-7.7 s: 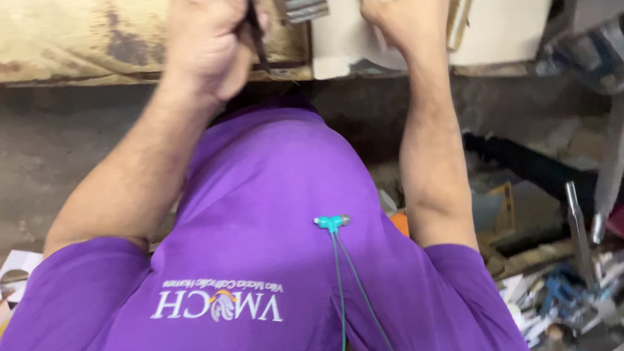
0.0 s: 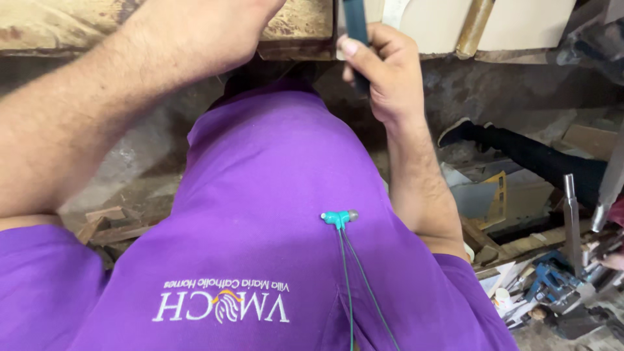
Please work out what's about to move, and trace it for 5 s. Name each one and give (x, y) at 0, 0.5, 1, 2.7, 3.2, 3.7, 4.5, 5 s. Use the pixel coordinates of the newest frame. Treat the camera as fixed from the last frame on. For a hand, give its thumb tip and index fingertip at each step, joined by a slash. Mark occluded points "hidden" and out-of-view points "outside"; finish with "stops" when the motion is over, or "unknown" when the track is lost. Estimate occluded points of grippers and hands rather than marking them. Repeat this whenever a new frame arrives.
dark steel strip with bent end: (356, 29) (370, 14) hidden hidden hidden (262, 40) hidden hidden
white curved wooden template: (394, 12) (394, 12) (398, 33) (319, 38) (328, 34) (381, 22) (285, 14) (285, 14)
wooden-handled hammer: (475, 26) (475, 26) (475, 26) (475, 26) (475, 26) (475, 26) (452, 0) (310, 18)
right hand: (346, 43)/(343, 44) (358, 24)/(356, 12) (390, 11)/(415, 14) (304, 74)/(340, 55) (308, 70)/(346, 47) (374, 48)/(392, 24) outside (324, 29)/outside

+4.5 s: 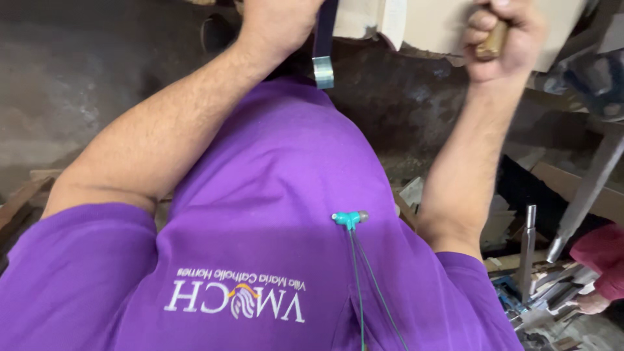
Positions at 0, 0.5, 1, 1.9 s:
dark steel strip with bent end: hidden hidden (328, 32) (302, 40)
wooden-handled hammer: (495, 31) (386, 24) (396, 22) (474, 37)
right hand: (485, 8)/outside (370, 34)/outside (381, 35)/outside (454, 41)/outside

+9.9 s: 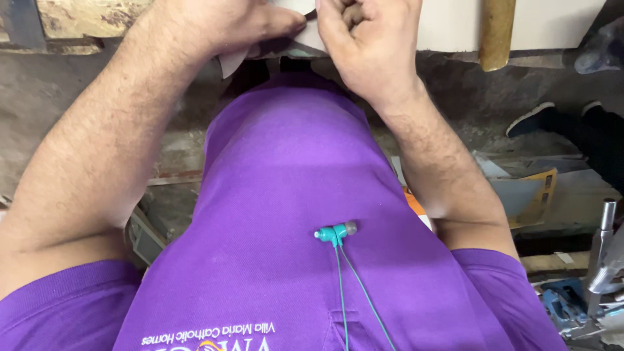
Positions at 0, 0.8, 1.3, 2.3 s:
white curved wooden template: (232, 60) (239, 70) (242, 71) (286, 10)
wooden-handled hammer: (497, 31) (497, 31) (497, 31) outside
thin metal scriber: hidden hidden (355, 86) (387, 9)
left hand: (292, 21)/(273, 8) (300, 33)/(279, 8) (301, 33)/(282, 14) (243, 11)/(230, 6)
right hand: outside/(333, 20) (325, 2)/(328, 25) (321, 3)/(324, 22) outside

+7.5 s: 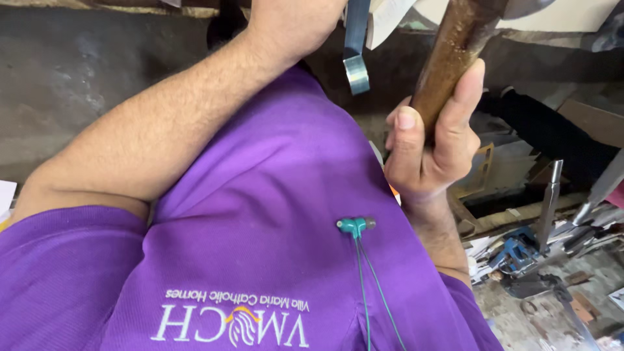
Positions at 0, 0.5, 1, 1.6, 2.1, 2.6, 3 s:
dark steel strip with bent end: hidden hidden (352, 38) (315, 38) (388, 32) (429, 52) hidden
white curved wooden template: (388, 20) (388, 20) (388, 20) (417, 7) (483, 58) (496, 71) (476, 72)
wooden-handled hammer: (453, 59) (439, 84) (573, 49) (601, 69) (601, 69) hidden hidden
right hand: (411, 107)/(478, 60) (402, 126)/(465, 79) (533, 73)/(610, 39) outside/(465, 4) (447, 38)/outside (377, 100)/(514, 51) (376, 92)/(507, 64)

